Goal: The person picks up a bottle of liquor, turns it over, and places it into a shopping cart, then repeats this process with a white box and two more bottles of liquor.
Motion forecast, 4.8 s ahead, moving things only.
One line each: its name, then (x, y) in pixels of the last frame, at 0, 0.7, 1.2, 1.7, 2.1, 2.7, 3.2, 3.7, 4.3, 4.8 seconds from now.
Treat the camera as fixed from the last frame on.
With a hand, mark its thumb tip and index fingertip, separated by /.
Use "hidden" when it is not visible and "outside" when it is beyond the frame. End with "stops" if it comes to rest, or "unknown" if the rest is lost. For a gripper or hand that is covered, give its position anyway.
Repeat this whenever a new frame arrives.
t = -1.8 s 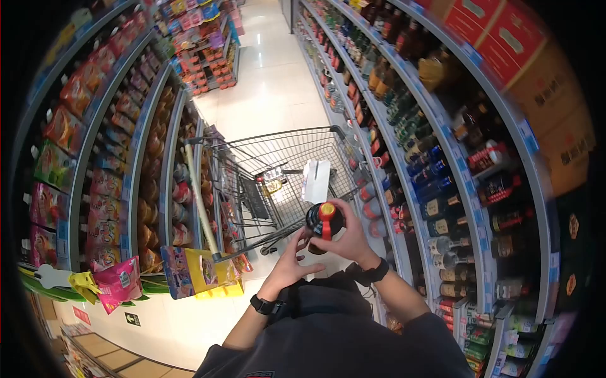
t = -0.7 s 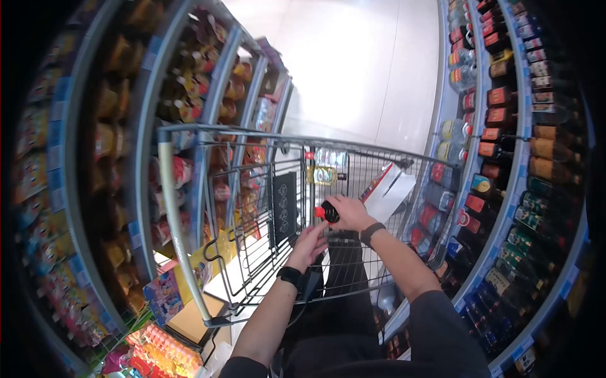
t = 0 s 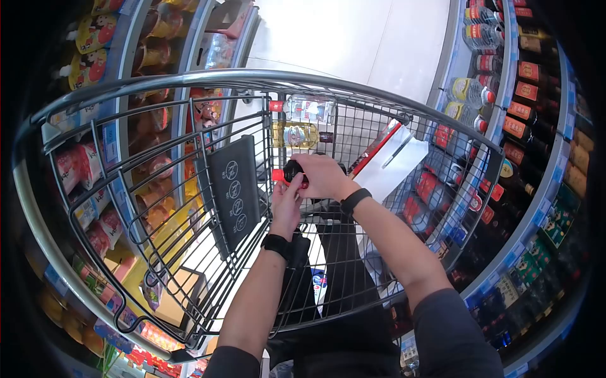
left hand: (300, 177)/(293, 174) (287, 158)/(294, 162) (289, 152)/(298, 162) (286, 154)/(297, 163) (293, 229)/(276, 207) outside outside outside outside outside
right hand: (302, 188)/(296, 158) (335, 180)/(342, 149) (333, 181)/(342, 152) (333, 185)/(343, 157) (349, 225)/(356, 209) outside outside outside outside outside

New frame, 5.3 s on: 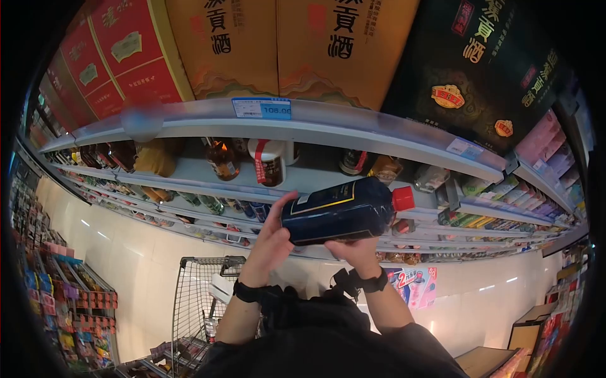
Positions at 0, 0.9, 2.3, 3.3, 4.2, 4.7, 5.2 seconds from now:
dark blue liquor bottle with red cap and ribbon: (341, 213) (359, 254) (365, 296) (346, 301) (362, 307) (332, 284) (337, 291)
left hand: (289, 230)/(294, 193) (365, 297)/(329, 266) (279, 311)/(343, 310) (332, 352)/(302, 305) (299, 314)/(344, 309) (300, 316)/(321, 294) (338, 340)/(298, 301)
right hand: (323, 246)/(336, 208) (388, 298)/(400, 258) (365, 340)/(361, 284) (361, 342)/(358, 285) (422, 287)/(367, 289) (397, 282)/(359, 260) (348, 321)/(350, 274)

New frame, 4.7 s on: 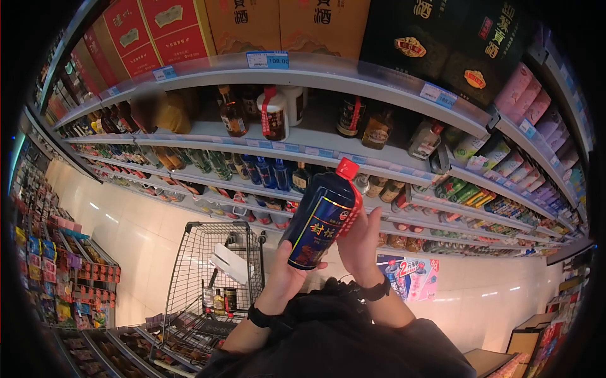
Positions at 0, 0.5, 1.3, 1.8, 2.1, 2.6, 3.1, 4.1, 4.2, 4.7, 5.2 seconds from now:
dark blue liquor bottle with red cap and ribbon: (320, 217) (321, 216) (335, 227) (311, 204) (313, 204) (347, 219) (346, 233) (313, 254) (314, 258) (295, 255) (278, 245)
left hand: (285, 238)/(308, 225) (319, 263)/(284, 222) (277, 233)/(332, 242) (286, 241)/(285, 213) (318, 247)/(276, 211) (345, 276)/(309, 235) (299, 252)/(332, 238) (315, 285)/(300, 229) (309, 285)/(297, 231) (303, 281)/(290, 231) (278, 271)/(287, 256)
right hand: (378, 205)/(344, 188) (328, 235)/(334, 197) (349, 256)/(334, 203) (341, 222)/(343, 200) (359, 208)/(333, 198) (398, 198)/(349, 185) (402, 202)/(338, 200) (302, 292)/(321, 219) (303, 294)/(319, 222) (287, 299)/(295, 223) (277, 206)/(267, 209)

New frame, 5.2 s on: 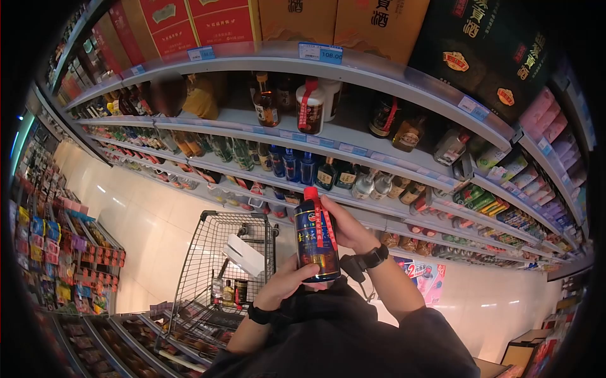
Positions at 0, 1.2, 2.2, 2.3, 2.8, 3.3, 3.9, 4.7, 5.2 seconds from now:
dark blue liquor bottle with red cap and ribbon: (316, 239) (333, 279) (240, 333) (231, 322) (231, 297) (251, 293) (251, 293) (246, 295) (247, 296)
left hand: (317, 266)/(322, 250) (328, 301)/(338, 285) (237, 345)/(236, 337) (220, 338)/(224, 331) (224, 304)/(229, 305) (247, 297)/(256, 305) (243, 298)/(254, 308) (242, 302)/(247, 306) (244, 305)/(248, 305)
right hand: (320, 199)/(306, 202) (322, 243)/(305, 258) (221, 307)/(229, 317) (218, 300)/(222, 306) (221, 285)/(227, 289) (240, 282)/(246, 287) (245, 283)/(249, 285) (244, 287)/(246, 286) (245, 290)/(248, 287)

